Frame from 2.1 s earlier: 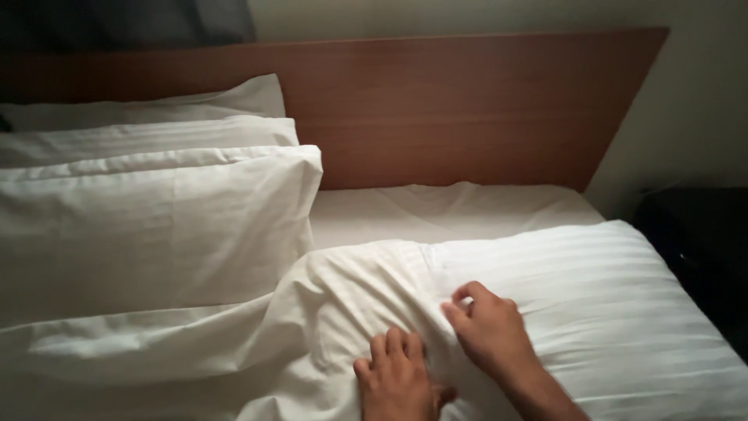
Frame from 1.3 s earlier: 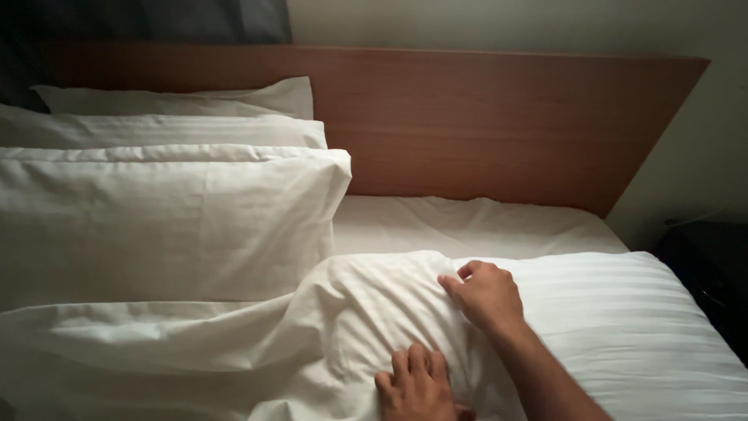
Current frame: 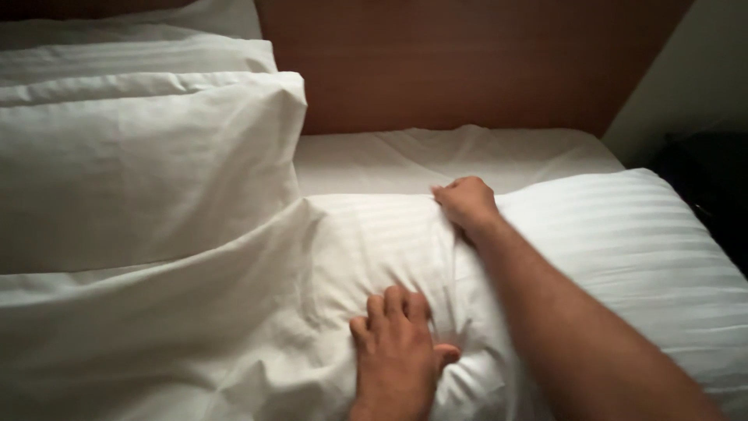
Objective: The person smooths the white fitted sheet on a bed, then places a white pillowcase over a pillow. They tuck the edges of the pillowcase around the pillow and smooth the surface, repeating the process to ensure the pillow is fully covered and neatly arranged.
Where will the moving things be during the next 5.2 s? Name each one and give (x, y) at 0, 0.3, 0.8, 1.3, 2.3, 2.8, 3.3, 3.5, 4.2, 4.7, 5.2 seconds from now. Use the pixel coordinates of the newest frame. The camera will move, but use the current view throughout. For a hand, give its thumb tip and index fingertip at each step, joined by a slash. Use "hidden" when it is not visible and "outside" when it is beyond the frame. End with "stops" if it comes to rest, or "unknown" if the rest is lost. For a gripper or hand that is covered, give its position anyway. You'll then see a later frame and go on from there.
white striped pillow: (549, 298) (563, 300) (574, 307) (579, 311) (581, 314) (572, 310) (567, 311) (567, 313) (570, 318) (569, 321) (570, 324)
off-white pillowcase: (298, 316) (304, 315) (308, 325) (309, 331) (303, 335) (297, 336) (295, 334) (292, 336) (279, 334) (277, 329) (278, 326)
left hand: (460, 354)/(421, 303) (461, 354)/(424, 304) (462, 353)/(426, 303) (468, 353)/(429, 312) (472, 358)/(442, 326) outside (471, 387)/(459, 376) (455, 394)/(448, 373) (438, 386)/(419, 362) (460, 392)/(443, 369) (459, 398)/(444, 393)
right hand: (433, 189)/(442, 200) (437, 202)/(443, 200) (450, 236)/(459, 226) (469, 239)/(473, 241) outside/(545, 398) outside/(511, 412) (546, 382)/(529, 319) (547, 357)/(544, 345) (509, 389)/(520, 370) (478, 402)/(466, 322) (466, 393)/(465, 316)

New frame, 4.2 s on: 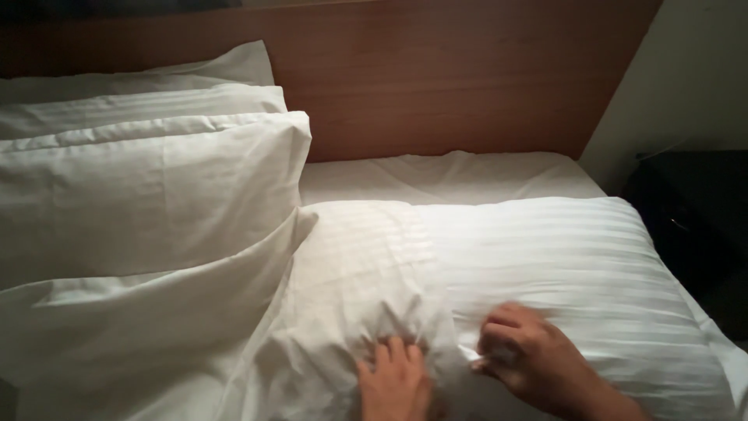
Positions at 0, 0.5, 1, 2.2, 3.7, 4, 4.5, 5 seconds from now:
off-white pillowcase: (286, 325) (285, 322) (286, 324) (286, 323) (294, 312) stops
left hand: (424, 372)/(408, 351) (445, 378)/(430, 359) (449, 390)/(436, 387) (467, 384)/(451, 383) (461, 308)/(433, 308) (460, 302)/(445, 306) (456, 262)/(443, 269) (449, 245)/(439, 246)
right hand: (480, 367)/(488, 350) (453, 378)/(440, 308) (443, 371)/(440, 304) (448, 359)/(447, 313) (465, 316)/(456, 269) (463, 315)/(456, 276) (467, 314)/(455, 274) (466, 317)/(455, 280)

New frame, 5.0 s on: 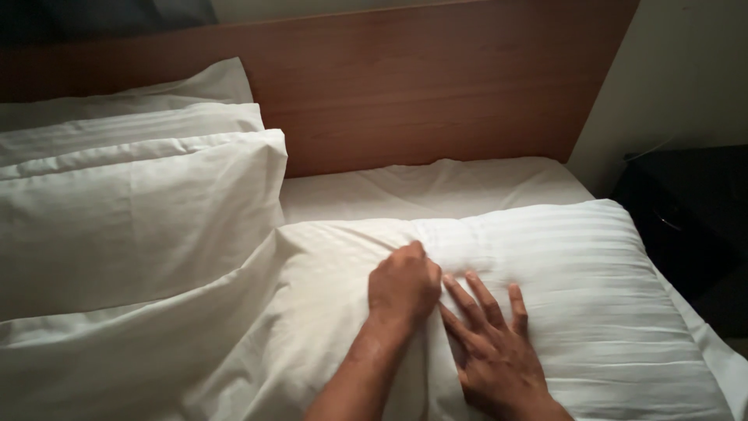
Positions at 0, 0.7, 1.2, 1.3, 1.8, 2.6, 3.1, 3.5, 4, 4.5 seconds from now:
white striped pillow: (535, 323) (534, 318) (531, 314) (528, 312) (510, 314) (533, 323) (536, 321) stops
off-white pillowcase: (272, 339) (277, 331) (280, 325) (280, 325) (276, 331) (277, 338) (278, 335) (280, 321) (286, 330) (287, 325)
left hand: (433, 263)/(424, 264) (410, 227)/(402, 229) (404, 212)/(395, 218) (396, 217)/(391, 224) (393, 229)/(389, 235) (375, 222)/(359, 219) (368, 229)/(364, 224) (390, 203)/(393, 209) (372, 232)/(362, 232) (406, 221)/(406, 228)
right hand: (453, 338)/(440, 300) (445, 345)/(436, 302) (441, 335)/(438, 310) (442, 316)/(437, 301) (404, 251)/(412, 246) (408, 297)/(408, 272) (415, 283)/(412, 263) (417, 287)/(411, 273) (418, 298)/(415, 280) (415, 310)/(415, 282)

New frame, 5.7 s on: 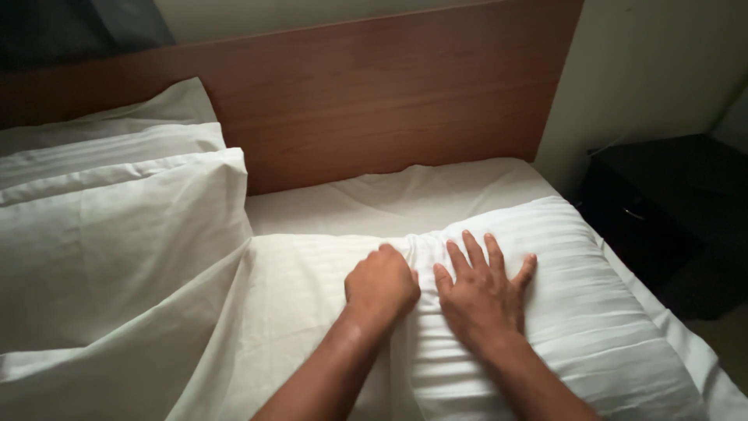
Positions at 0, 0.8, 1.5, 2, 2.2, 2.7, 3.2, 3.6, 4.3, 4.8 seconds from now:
off-white pillowcase: (257, 349) (257, 358) (262, 355) (260, 356) (259, 357) (256, 360) (261, 341) (271, 335) (284, 335) (279, 338)
left hand: (413, 273)/(395, 264) (438, 338)/(432, 335) (460, 383)/(451, 386) unknown
right hand: (441, 268)/(453, 243) (431, 285)/(427, 260) (437, 285)/(429, 270) (430, 292)/(431, 261) (430, 292)/(433, 259) (430, 296)/(429, 266) (493, 252)/(516, 232) (518, 237)/(548, 224) (462, 217)/(472, 224) (505, 242)/(526, 227)

